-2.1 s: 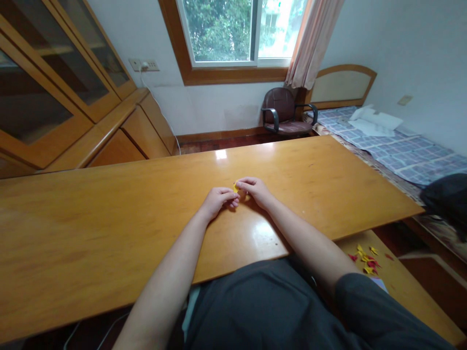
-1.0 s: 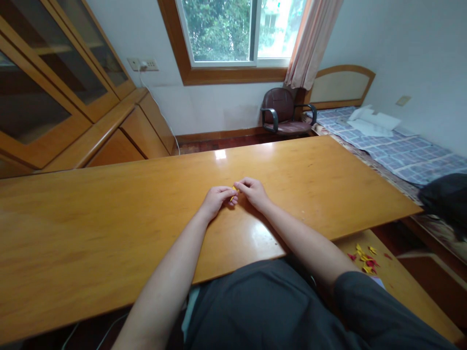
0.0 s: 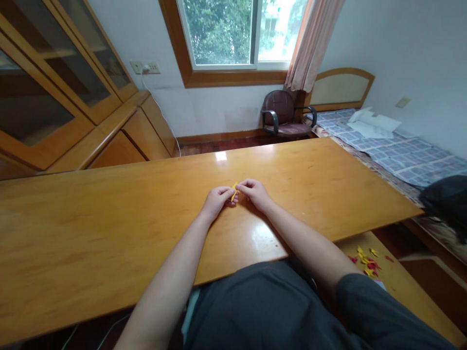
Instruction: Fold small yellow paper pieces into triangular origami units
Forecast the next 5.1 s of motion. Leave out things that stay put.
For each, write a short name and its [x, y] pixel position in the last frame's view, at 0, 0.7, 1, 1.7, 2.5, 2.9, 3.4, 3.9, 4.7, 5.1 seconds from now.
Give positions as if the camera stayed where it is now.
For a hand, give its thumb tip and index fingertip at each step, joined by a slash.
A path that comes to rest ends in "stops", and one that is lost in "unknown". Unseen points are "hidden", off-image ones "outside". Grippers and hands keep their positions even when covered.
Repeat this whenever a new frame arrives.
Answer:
left hand: [237, 191]/[237, 195] [233, 187]/[232, 191] [234, 188]/[233, 190] [234, 188]/[232, 188] [235, 189]/[228, 183] [235, 189]/[229, 186] [235, 191]/[230, 188] stops

